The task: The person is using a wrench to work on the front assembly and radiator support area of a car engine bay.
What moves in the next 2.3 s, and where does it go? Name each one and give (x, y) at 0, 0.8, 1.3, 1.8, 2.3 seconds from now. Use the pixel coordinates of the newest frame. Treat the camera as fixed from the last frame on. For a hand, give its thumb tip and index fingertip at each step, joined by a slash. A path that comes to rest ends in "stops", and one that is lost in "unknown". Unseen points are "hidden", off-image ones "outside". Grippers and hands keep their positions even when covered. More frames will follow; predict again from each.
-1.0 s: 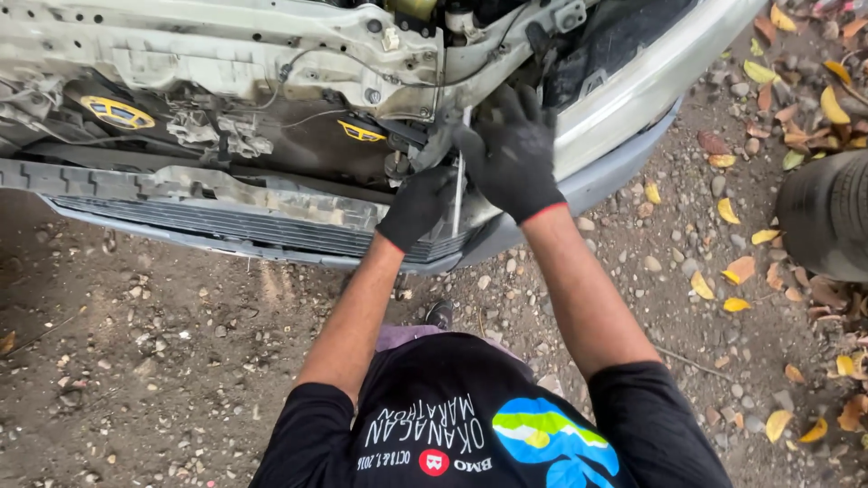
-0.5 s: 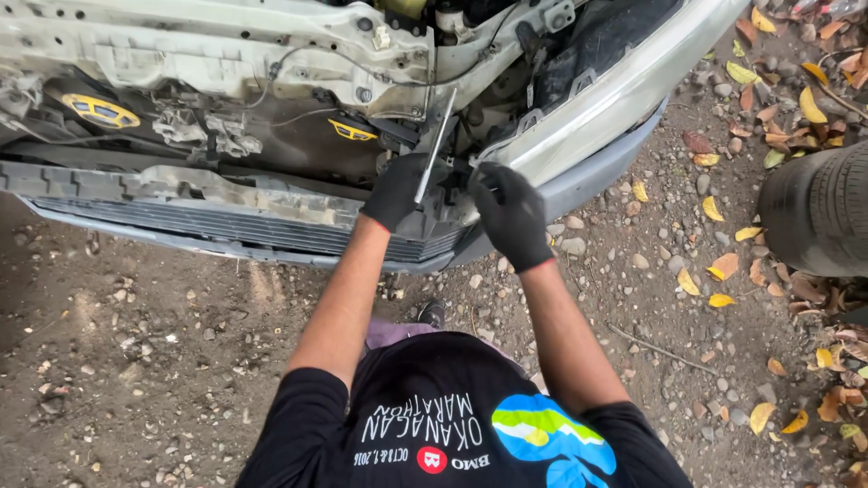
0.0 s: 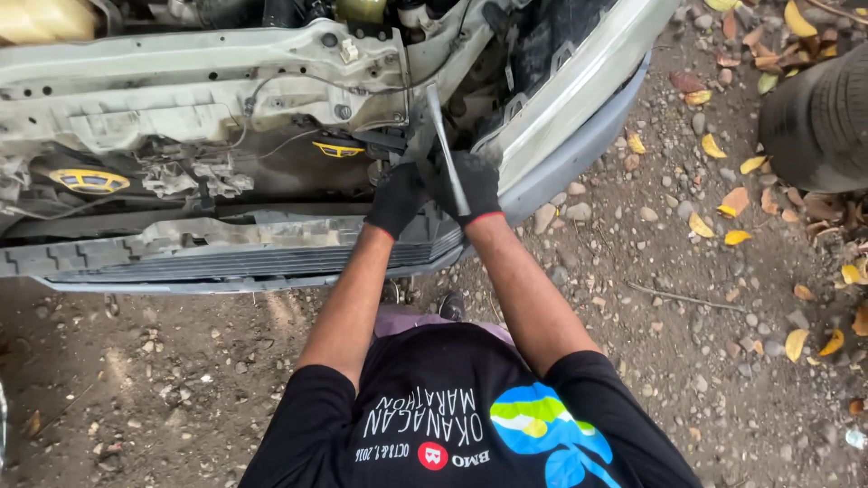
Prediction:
silver T-handle socket wrench: (446, 153) (516, 254) (576, 300) (516, 340) (501, 304)
left hand: (434, 188)/(430, 178) (431, 202)/(429, 200) (399, 121)/(396, 119) outside unknown
right hand: (421, 168)/(442, 178) (472, 243)/(473, 241) (547, 289)/(542, 283) (521, 325)/(513, 326) (474, 289)/(474, 289)

